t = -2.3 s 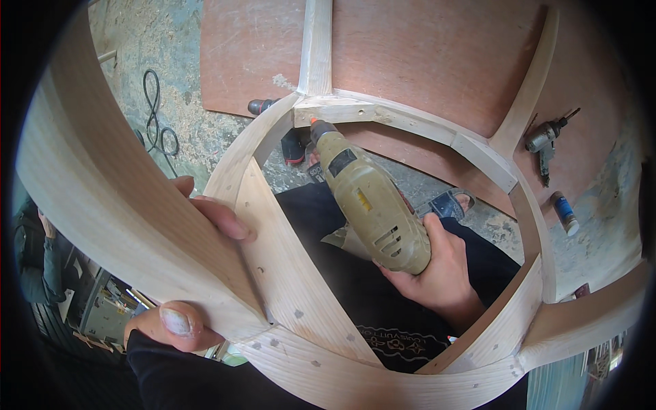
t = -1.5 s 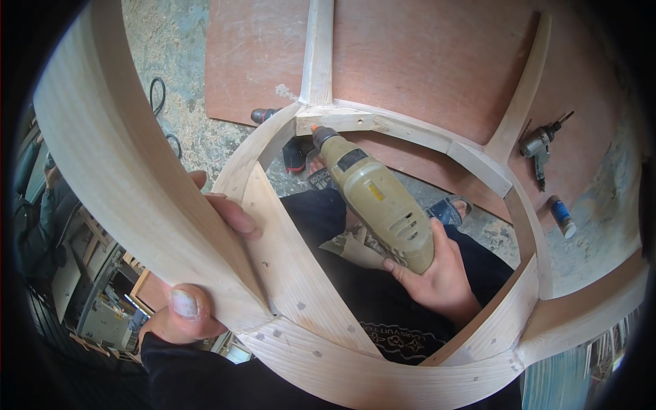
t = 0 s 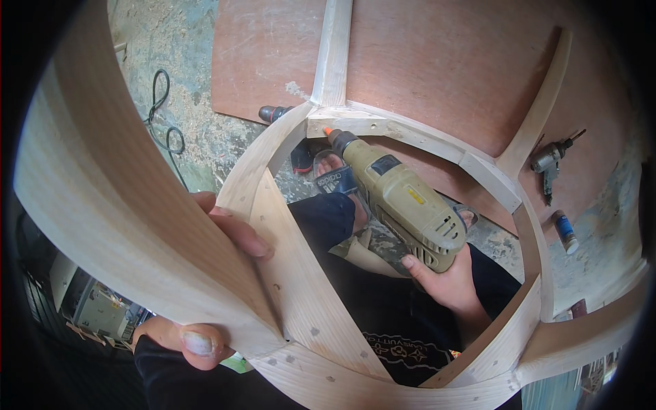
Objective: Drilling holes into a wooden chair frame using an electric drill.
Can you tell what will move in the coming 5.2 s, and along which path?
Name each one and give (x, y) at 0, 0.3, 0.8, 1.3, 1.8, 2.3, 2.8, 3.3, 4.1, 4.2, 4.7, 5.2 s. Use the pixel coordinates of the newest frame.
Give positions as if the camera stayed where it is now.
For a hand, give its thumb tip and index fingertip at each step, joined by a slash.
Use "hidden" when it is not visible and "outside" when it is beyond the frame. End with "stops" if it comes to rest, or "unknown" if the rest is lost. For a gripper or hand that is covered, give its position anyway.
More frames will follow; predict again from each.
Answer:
left hand: (218, 352)/(212, 195) (217, 358)/(213, 199) (227, 366)/(203, 180) (221, 372)/(201, 189) (223, 366)/(205, 193) (219, 358)/(208, 190) (233, 365)/(208, 186) (233, 361)/(207, 185) (230, 364)/(200, 181) (237, 363)/(202, 179) (238, 371)/(201, 175) (227, 368)/(196, 167)

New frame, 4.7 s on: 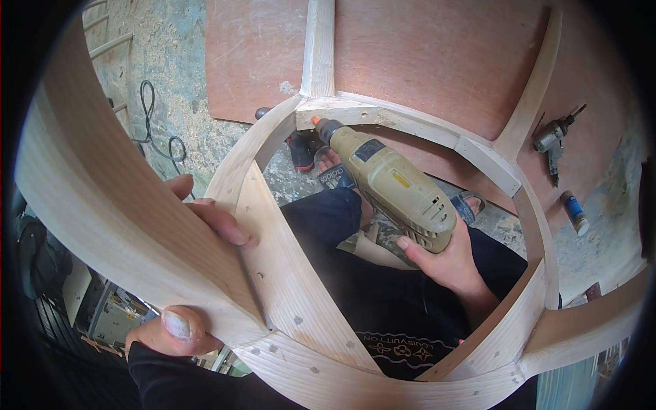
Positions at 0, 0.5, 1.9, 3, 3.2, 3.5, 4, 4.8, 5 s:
olive-green electric drill: (393, 184) (392, 183) (395, 181) (409, 199) stops
left hand: (196, 335)/(193, 180) (188, 332)/(188, 173) (189, 328)/(190, 173) (184, 325)/(181, 176) (186, 342)/(168, 180) (189, 347)/(167, 184) (188, 338)/(163, 188) (174, 345)/(163, 178) (178, 345)/(161, 181)
right hand: (397, 243)/(413, 206) (397, 240)/(413, 202) (400, 247)/(417, 201) (412, 265)/(430, 222) (410, 267)/(428, 228) (409, 270)/(428, 227) (409, 268)/(429, 218) (409, 271)/(433, 217) (409, 270)/(434, 215)

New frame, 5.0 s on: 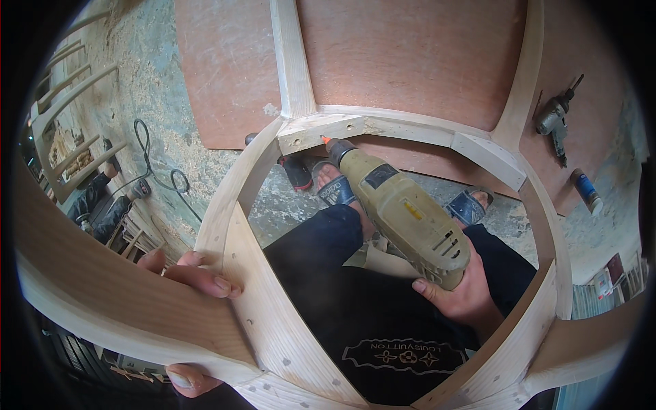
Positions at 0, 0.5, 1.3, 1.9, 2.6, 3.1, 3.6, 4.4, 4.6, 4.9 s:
olive-green electric drill: (405, 212) (396, 220) (390, 218) (389, 218) (387, 218) (386, 217) (388, 218) (393, 210) (393, 212) (387, 218)
pale wooden chair frame: (282, 318) (282, 316) (264, 296) (257, 301) (260, 300) (262, 301) (257, 303) (267, 301) (269, 303) (271, 306)
left hand: (184, 385)/(149, 242) (184, 383)/(154, 239) (264, 137)/(277, 152) (273, 140)/(276, 148) stops
right hand: (411, 286)/(433, 224) (401, 290)/(427, 222) (397, 282)/(425, 249) (399, 289)/(419, 225) (399, 289)/(419, 226) (398, 291)/(419, 227) (399, 290)/(419, 225) (402, 278)/(430, 242) (402, 278)/(430, 242) (395, 281)/(424, 247)

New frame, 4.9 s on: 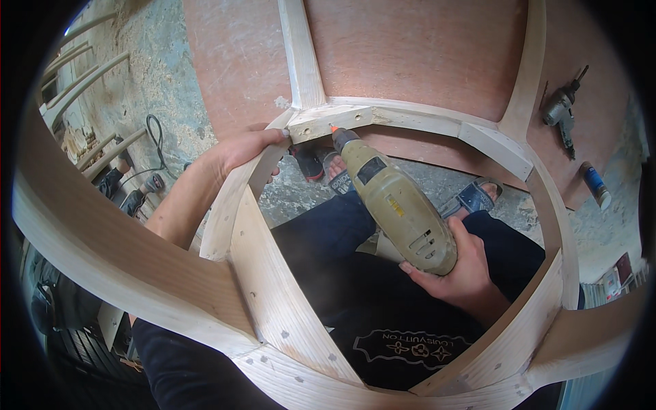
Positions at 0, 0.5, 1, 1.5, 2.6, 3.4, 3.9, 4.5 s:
olive-green electric drill: (396, 204) (393, 203) (391, 201) (400, 201) (394, 199) (394, 191) (394, 189) (388, 196)
pale wooden chair frame: (281, 292) (279, 291) (290, 290) (302, 282) (310, 278) (314, 279) (309, 274) (292, 272)
left hand: (284, 134)/(287, 139) (285, 133)/(287, 138) (286, 134)/(288, 139) (347, 170)/(374, 121) (287, 145)/(292, 133) (284, 146)/(292, 129) (283, 145)/(291, 126) (279, 144)/(290, 127)
right hand: (403, 267)/(432, 234) (406, 266)/(435, 235) (408, 264)/(438, 230) (410, 261)/(436, 230) (408, 262)/(437, 232) (412, 253)/(440, 220) (412, 250)/(440, 218) (400, 262)/(429, 227)

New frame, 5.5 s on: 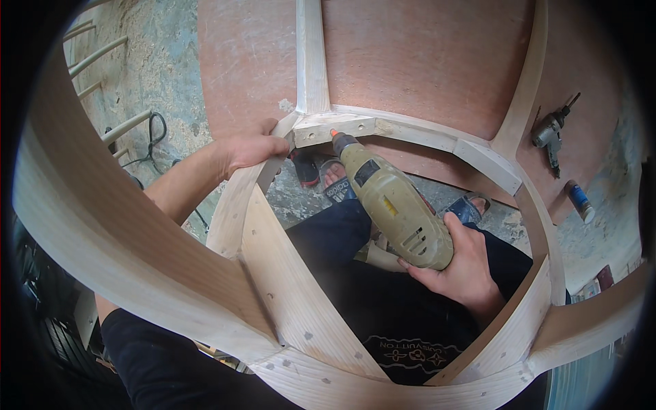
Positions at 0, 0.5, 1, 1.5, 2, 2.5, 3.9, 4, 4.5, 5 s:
olive-green electric drill: (393, 203) (394, 202) (394, 202) (394, 199) (398, 196) (398, 193) (433, 214) (438, 200) (446, 193) (467, 205)
pale wooden chair frame: (301, 294) (302, 295) (303, 296) (302, 282) (296, 261) (294, 244) (319, 284) (314, 278) (403, 402) outside
left hand: (289, 149)/(290, 137) (288, 150)/(287, 139) (286, 149)/(285, 139) (284, 149)/(288, 136) (284, 146)/(288, 133) (286, 142)/(293, 132) (166, 255)/(261, 183) (132, 224)/(218, 165) outside/(275, 409) unknown
right hand: (408, 264)/(436, 235) (406, 263)/(436, 226) (408, 264)/(434, 219) (408, 259)/(435, 223) (405, 251)/(434, 212) (409, 249)/(434, 208) (448, 280)/(459, 239) (456, 267)/(450, 234) (441, 251)/(451, 226) (448, 267)/(463, 246)

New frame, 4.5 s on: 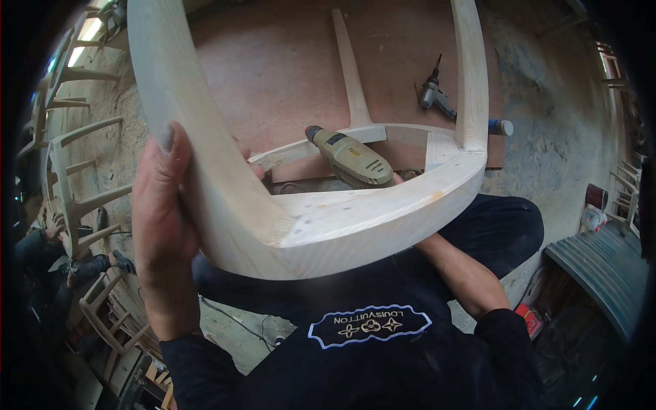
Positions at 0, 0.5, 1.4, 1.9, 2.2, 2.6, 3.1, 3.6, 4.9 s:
olive-green electric drill: (352, 159) (366, 156) (370, 148) (395, 168) (391, 165) (384, 147) (377, 156) (393, 157) (376, 158)
pale wooden chair frame: (318, 205) (323, 213) (355, 186) (347, 213) (386, 202) (301, 211) (308, 210) (309, 206) (315, 208)
left hand: (159, 124)/(210, 118) (150, 125)/(206, 108) (289, 274)/(228, 168) (309, 294)/(260, 219) (314, 304)/(299, 248) (285, 267)/(270, 210) (281, 254)/(277, 227) (283, 254)/(281, 224) (290, 249)/(280, 235)
right hand: (372, 204)/(372, 186) (384, 213)/(386, 191) (392, 210)/(395, 193) (401, 220)/(413, 192) (397, 209)/(420, 177) (398, 202)/(410, 173) (396, 207)/(401, 184) (423, 246)/(435, 216) (376, 203)/(403, 174)

